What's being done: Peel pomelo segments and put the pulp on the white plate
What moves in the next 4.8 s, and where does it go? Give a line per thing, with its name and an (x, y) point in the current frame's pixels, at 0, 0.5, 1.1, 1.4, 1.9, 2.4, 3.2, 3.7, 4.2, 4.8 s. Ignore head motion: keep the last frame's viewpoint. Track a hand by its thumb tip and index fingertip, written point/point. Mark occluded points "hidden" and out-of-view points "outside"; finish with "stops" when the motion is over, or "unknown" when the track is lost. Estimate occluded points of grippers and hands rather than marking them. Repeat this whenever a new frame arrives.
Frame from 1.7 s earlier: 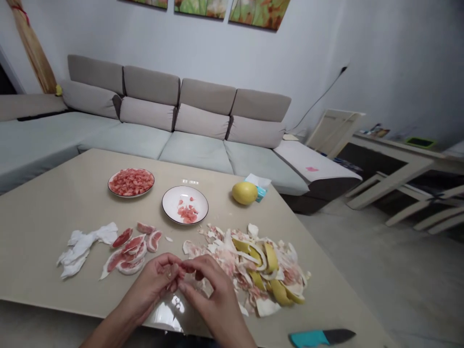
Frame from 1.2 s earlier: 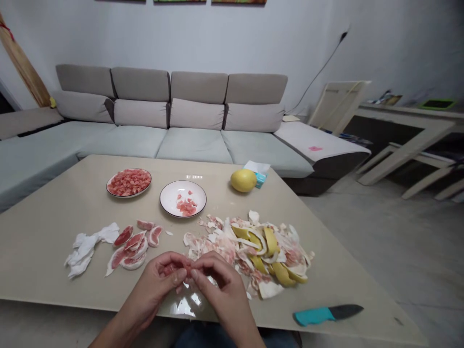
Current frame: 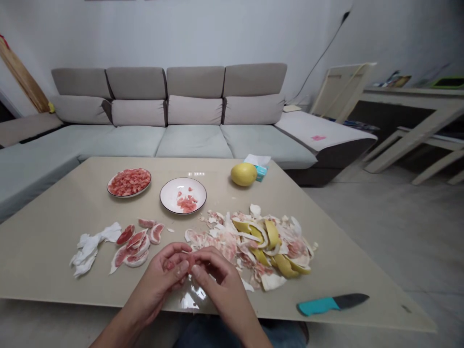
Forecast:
pink pomelo segment: (189, 261) (192, 261) (189, 263) (191, 260) (190, 263) (190, 259) (189, 265) (186, 266) (182, 269) (175, 242)
left hand: (191, 260)/(191, 250) (193, 265)/(194, 260) (187, 259)/(189, 260) (188, 261)/(194, 255) (191, 263)/(192, 262) (184, 258)/(189, 252) (189, 262)/(185, 265) (191, 268)/(187, 261) (193, 271)/(187, 268) (180, 239)/(179, 236)
right hand: (191, 264)/(188, 261) (199, 261)/(191, 250) (194, 265)/(191, 260) (200, 262)/(196, 254) (201, 269)/(195, 271) (203, 269)/(200, 276) (200, 268)/(192, 268) (197, 269)/(191, 268) (202, 272)/(195, 280) (207, 255)/(204, 249)

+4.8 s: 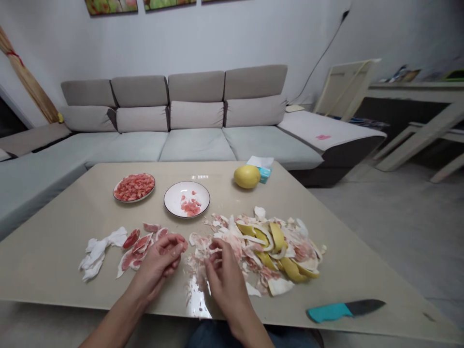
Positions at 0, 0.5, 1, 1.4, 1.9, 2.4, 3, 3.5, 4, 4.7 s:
pink pomelo segment: (179, 246) (180, 197) (189, 263) (190, 265) (186, 265) (190, 277) (180, 273) (189, 272) (192, 279) (192, 277)
left hand: (185, 242)/(184, 240) (186, 190)/(187, 191) (182, 233)/(200, 239) (191, 265)/(198, 254) (188, 268)/(187, 254) (191, 277)/(192, 265) (178, 274)/(179, 259) (187, 272)/(188, 265) (190, 274)/(192, 270) (191, 271)/(193, 279)
right hand: (212, 258)/(208, 253) (204, 260)/(198, 263) (189, 272)/(189, 256) (196, 273)/(191, 258) (200, 275)/(193, 272) (204, 282)/(200, 289) (217, 268)/(205, 265) (204, 277)/(195, 273) (204, 281)/(196, 281) (204, 281)/(196, 277)

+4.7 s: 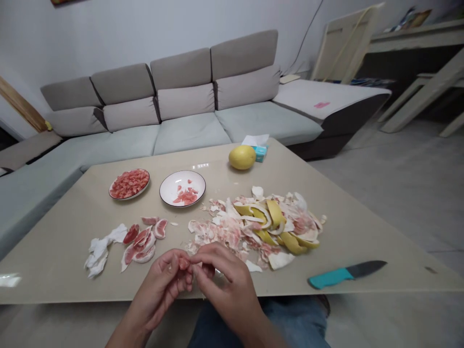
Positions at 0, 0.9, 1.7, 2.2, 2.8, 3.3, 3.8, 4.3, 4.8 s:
pink pomelo segment: (184, 264) (187, 273) (186, 271) (185, 265) (186, 268) (182, 265) (187, 275) (179, 279) (179, 269)
left hand: (183, 258)/(187, 265) (191, 274)/(193, 263) (184, 273)/(185, 256) (186, 269)/(186, 255) (184, 266)/(188, 257) (183, 262)/(183, 252) (190, 271)/(191, 267) (179, 273)/(184, 266) (178, 264)/(179, 261)
right hand: (196, 266)/(187, 263) (202, 275)/(196, 282) (199, 270)/(194, 275) (197, 264)/(192, 273) (198, 263)/(192, 274) (194, 266)/(184, 261) (194, 272)/(191, 279) (214, 246)/(204, 240) (192, 266)/(185, 263)

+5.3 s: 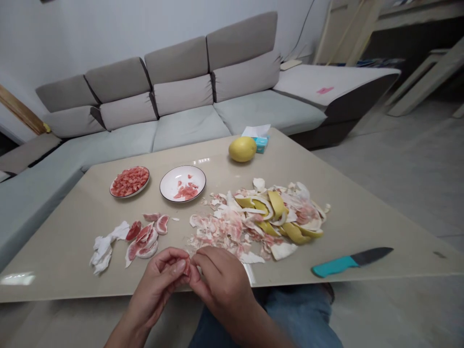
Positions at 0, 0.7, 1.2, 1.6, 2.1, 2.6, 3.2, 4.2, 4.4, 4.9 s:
pink pomelo segment: (187, 268) (184, 265) (183, 261) (185, 265) (182, 259) (182, 250) (173, 189) hidden hidden hidden
left hand: (186, 262)/(186, 258) (187, 267)/(184, 241) (188, 268)/(182, 257) (190, 271)/(187, 262) (180, 260)/(182, 251) (174, 244)/(182, 240) (171, 175)/(176, 176) (130, 231)/(130, 223) (100, 239)/(102, 230) unknown
right hand: (196, 262)/(191, 269) (220, 236)/(214, 235) (190, 259)/(186, 251) (188, 266)/(186, 267) (193, 253)/(190, 262) (186, 254)/(184, 248) (206, 230)/(203, 235) (241, 265)/(243, 276) (250, 270)/(244, 265) (237, 268)/(234, 258)

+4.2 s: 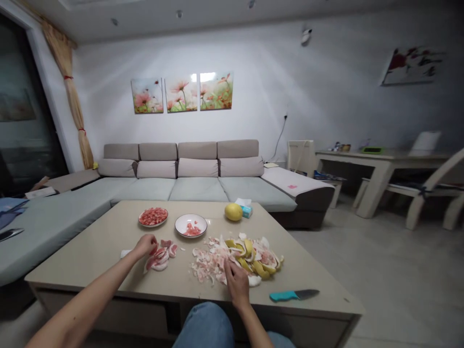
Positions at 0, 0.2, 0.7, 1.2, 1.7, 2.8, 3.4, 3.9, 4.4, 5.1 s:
pink pomelo segment with white pith: (159, 252) (159, 252) (159, 252) (164, 252) (198, 268) (199, 280) (197, 284) (194, 287) (191, 280) (194, 282)
left hand: (159, 242)/(158, 238) (144, 240)/(144, 236) unknown
right hand: (225, 260)/(226, 276) (229, 261)/(227, 269) (223, 266)/(222, 267) (182, 268)/(176, 266) (196, 257)/(193, 253) (194, 255)/(194, 260) (192, 258)/(194, 264) (194, 272)/(194, 272) (197, 259)/(198, 260) (191, 260)/(194, 266)

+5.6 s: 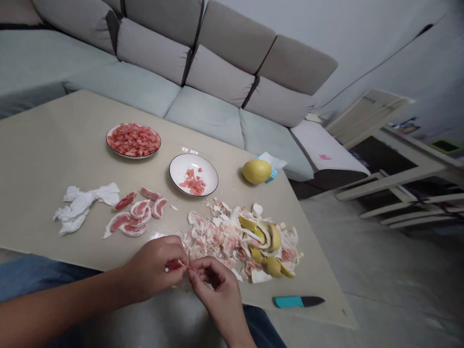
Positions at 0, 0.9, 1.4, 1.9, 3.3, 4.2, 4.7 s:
pink pomelo segment with white pith: (181, 265) (177, 266) (182, 263) (181, 263) (177, 262) (172, 252) (166, 238)
left hand: (181, 268)/(188, 274) (182, 281)/(188, 282) (187, 263)/(189, 267) (183, 262)/(192, 263) (178, 262)/(185, 265) (187, 233)/(185, 247) (172, 205)/(181, 234)
right hand: (188, 271)/(189, 271) (193, 291)/(192, 282) (195, 269)/(195, 263) (193, 268)/(192, 264) (188, 267)/(189, 266) (198, 180)/(195, 173) (175, 229)/(175, 224)

